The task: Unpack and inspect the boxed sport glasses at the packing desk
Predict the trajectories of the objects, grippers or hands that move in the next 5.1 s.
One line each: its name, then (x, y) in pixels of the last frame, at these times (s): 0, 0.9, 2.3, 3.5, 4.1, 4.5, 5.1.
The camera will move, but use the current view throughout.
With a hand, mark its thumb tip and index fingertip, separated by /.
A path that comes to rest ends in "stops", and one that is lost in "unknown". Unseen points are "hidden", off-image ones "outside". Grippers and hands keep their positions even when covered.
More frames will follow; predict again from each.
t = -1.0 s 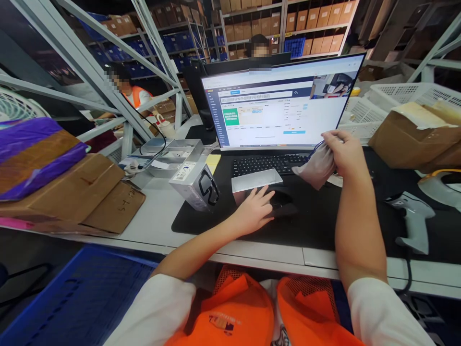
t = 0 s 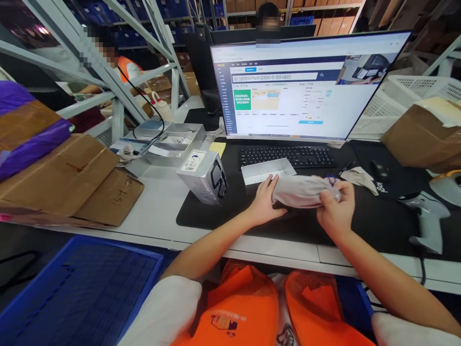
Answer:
grey drawstring glasses pouch: (303, 190) (291, 198) (295, 203) (294, 196) (278, 194) (290, 197) hidden
black zippered glasses case: (295, 211) (294, 208) (299, 212) (297, 203) (277, 201) (291, 206) (282, 197)
left hand: (284, 210)/(277, 174) (285, 203)/(284, 192) (288, 221)/(289, 199) (286, 207)/(284, 205) (284, 209)/(282, 190) (289, 214)/(289, 203) (265, 193)/(265, 175)
right hand: (325, 188)/(337, 190) (305, 197)/(299, 194) (317, 206)/(318, 211) (317, 200)/(309, 192) (278, 199)/(286, 203) (297, 208)/(292, 205) (294, 211)/(291, 181)

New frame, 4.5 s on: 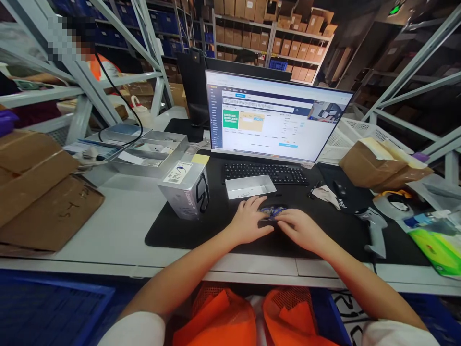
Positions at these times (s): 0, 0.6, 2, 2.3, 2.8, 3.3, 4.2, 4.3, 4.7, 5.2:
black zippered glasses case: (274, 221) (266, 212) (289, 224) (291, 228) (291, 225) (292, 224) (284, 219) (286, 212) (283, 196) (250, 168)
left hand: (272, 229)/(271, 218) (251, 208)/(251, 190) (287, 237)/(291, 206) (289, 238)/(298, 216) (287, 235)/(295, 210) (287, 235)/(288, 211) (272, 196)/(265, 206) (260, 184)/(260, 196) (253, 179)/(255, 184) (235, 166)/(231, 163)
right hand: (279, 222)/(274, 219) (277, 226)/(273, 197) (300, 226)/(287, 221) (302, 233)/(291, 222) (297, 228)/(295, 231) (293, 214)/(300, 227) (304, 217)/(305, 220) (310, 213)/(312, 215) (305, 198)/(305, 200) (262, 201)/(261, 193)

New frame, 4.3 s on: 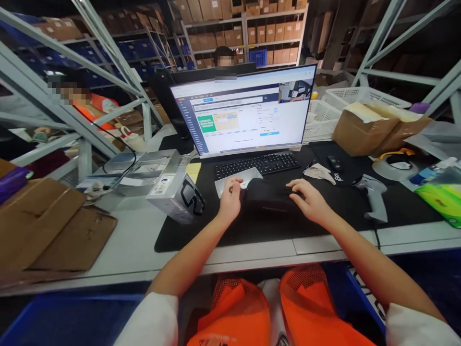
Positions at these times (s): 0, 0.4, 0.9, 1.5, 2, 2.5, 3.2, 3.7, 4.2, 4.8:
black zippered glasses case: (267, 198) (261, 184) (228, 165) (237, 178) (233, 174) (235, 176) (239, 182) (241, 187) (240, 195) (265, 188)
silver inner box tray: (240, 179) (240, 179) (238, 187) (241, 194) (244, 192) (241, 193) (243, 197) (243, 199) (242, 205) (252, 202)
silver box sleeve with glasses picture: (176, 197) (176, 197) (176, 197) (176, 197) (176, 197) (176, 197) (176, 197) (176, 197) (176, 197) (218, 176)
left hand: (237, 178)/(242, 189) (228, 176)/(234, 179) (212, 168)/(211, 166) (215, 176)/(217, 176) (212, 177)/(215, 177) (213, 178)/(215, 177) (221, 181)/(222, 186) (225, 185)/(221, 174) (216, 192)/(212, 183) (188, 173)/(198, 178)
right hand: (291, 194)/(294, 196) (283, 181)/(285, 183) (243, 194)/(245, 186) (250, 161)/(245, 162) (269, 149)/(252, 146) (249, 162)/(248, 161) (248, 168)/(248, 160) (247, 178)/(245, 172) (239, 206)/(236, 184) (257, 207)/(265, 178)

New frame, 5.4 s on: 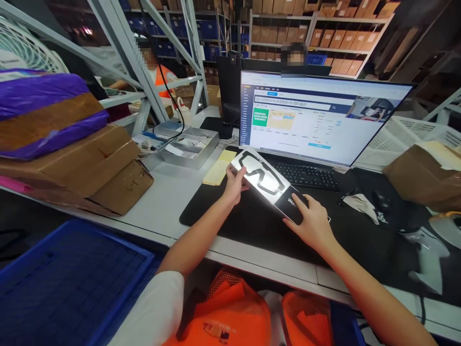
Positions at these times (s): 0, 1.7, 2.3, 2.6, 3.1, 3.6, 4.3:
silver box sleeve with glasses picture: (260, 176) (282, 199) (278, 198) stops
black computer mouse: (381, 203) (376, 194) (377, 195) (381, 199) stops
left hand: (248, 167)/(239, 166) (254, 184)/(258, 173) (251, 177)/(256, 177) (265, 182)/(264, 171) (265, 180)/(263, 172) (267, 180)/(267, 171) (267, 177)/(264, 169)
right hand: (286, 216)/(292, 194) (366, 183)/(367, 175) (376, 192)/(381, 189) (302, 177)/(304, 172) (277, 179)/(275, 172) (276, 178)/(274, 172) (328, 176)/(325, 175)

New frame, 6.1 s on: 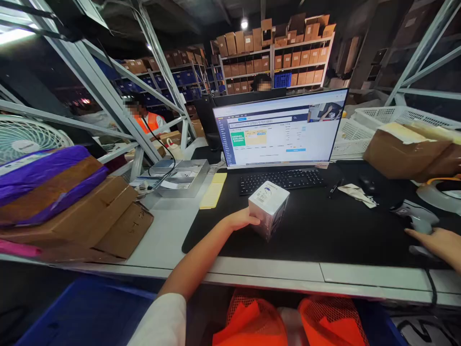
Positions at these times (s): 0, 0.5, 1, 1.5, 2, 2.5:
silver box sleeve with glasses picture: (269, 209) (267, 205) (262, 201) (269, 223) (264, 221) (264, 220)
grey barcode scanner: (420, 223) (393, 225) (353, 233) (350, 229) stops
left hand: (259, 223)/(270, 203) (262, 223)/(250, 190) (253, 211)/(242, 186) (259, 240)/(261, 207) (251, 211)/(253, 204) (249, 206)/(252, 204)
right hand: (403, 228)/(430, 235) (375, 236)/(380, 231) (338, 232)/(342, 230) (363, 196)/(368, 202) (361, 181)/(368, 177) (361, 182)/(365, 177)

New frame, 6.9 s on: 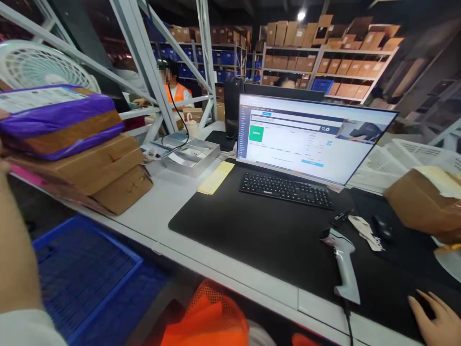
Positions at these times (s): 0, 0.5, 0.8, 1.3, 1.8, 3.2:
black computer mouse: (382, 228) (382, 228) (382, 228) (387, 229) (374, 221) (375, 220)
purple parcel with brown tape: hidden hidden hidden (247, 215) (237, 213) (235, 215)

